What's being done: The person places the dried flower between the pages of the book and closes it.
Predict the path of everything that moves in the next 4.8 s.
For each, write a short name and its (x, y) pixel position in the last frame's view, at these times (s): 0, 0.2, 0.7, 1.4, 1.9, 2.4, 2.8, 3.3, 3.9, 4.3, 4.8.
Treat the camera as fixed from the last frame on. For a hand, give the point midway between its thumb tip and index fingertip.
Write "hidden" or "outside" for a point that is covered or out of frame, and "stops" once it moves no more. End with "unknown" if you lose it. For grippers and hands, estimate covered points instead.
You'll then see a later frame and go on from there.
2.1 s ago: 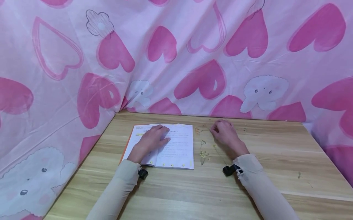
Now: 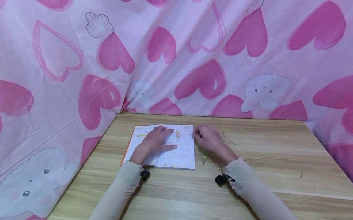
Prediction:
dried flower sprig with orange buds: (180, 134) (178, 137) (174, 141) (175, 140) (175, 140) (175, 140) (175, 140) (175, 140) hidden hidden hidden
left hand: (175, 139) (175, 140) (176, 141) (175, 141) (177, 143) (194, 159) (195, 157) (195, 155) (188, 147) (184, 139) (178, 131)
right hand: (194, 137) (191, 139) (187, 142) (191, 132) stops

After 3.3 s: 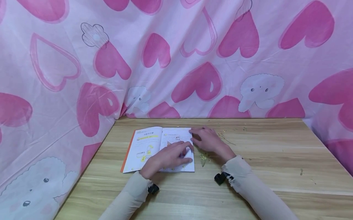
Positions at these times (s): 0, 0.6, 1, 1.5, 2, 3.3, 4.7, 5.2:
left hand: (193, 157) (186, 149) (182, 141) (175, 134) (168, 126) (140, 131) (151, 143) (160, 143)

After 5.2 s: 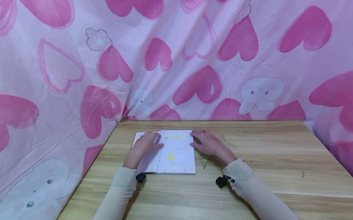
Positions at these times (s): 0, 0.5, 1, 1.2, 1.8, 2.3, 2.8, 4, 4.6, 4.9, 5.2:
branched dried flower sprig: (224, 139) (224, 139) (224, 139) (224, 139) (224, 139) (222, 140) (220, 139) (188, 136) (178, 136) (174, 137) (174, 138)
right hand: (191, 139) (208, 133) (219, 135) (223, 137) (234, 146) (235, 148) (234, 146) (201, 142) (188, 143) (184, 143) (185, 141)

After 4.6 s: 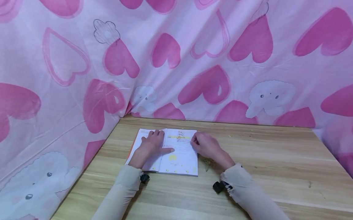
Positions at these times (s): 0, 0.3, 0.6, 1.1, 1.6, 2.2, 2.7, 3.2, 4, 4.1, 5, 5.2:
left hand: (169, 144) (169, 143) (168, 143) (168, 143) (171, 142) (194, 161) (197, 159) (186, 147) (176, 130) (173, 128) (145, 136) (142, 139)
right hand: (192, 144) (188, 144) (189, 141) (193, 137) (193, 137) unknown

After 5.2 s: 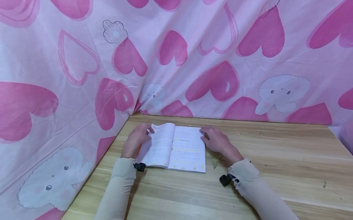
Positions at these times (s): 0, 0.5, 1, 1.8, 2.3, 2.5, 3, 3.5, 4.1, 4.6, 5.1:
small yellow dried flower sprig: hidden hidden hidden hidden (215, 144) (215, 144) (215, 145) (213, 141) (195, 143) (186, 141) (186, 142)
left hand: (151, 136) (152, 135) (170, 137) (169, 137) (169, 137) (169, 136) (169, 137) (176, 138) stops
right hand: (201, 135) (201, 135) (202, 133) (212, 148) (219, 146) (221, 147) (221, 147) (220, 144) (201, 147) (191, 144) (200, 136)

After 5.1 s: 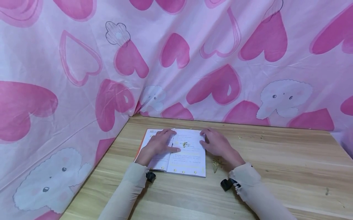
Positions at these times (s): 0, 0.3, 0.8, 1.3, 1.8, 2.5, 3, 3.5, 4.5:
left hand: (178, 142) (178, 142) (179, 142) (195, 152) (205, 162) (207, 158) (199, 149) (193, 144) (180, 129)

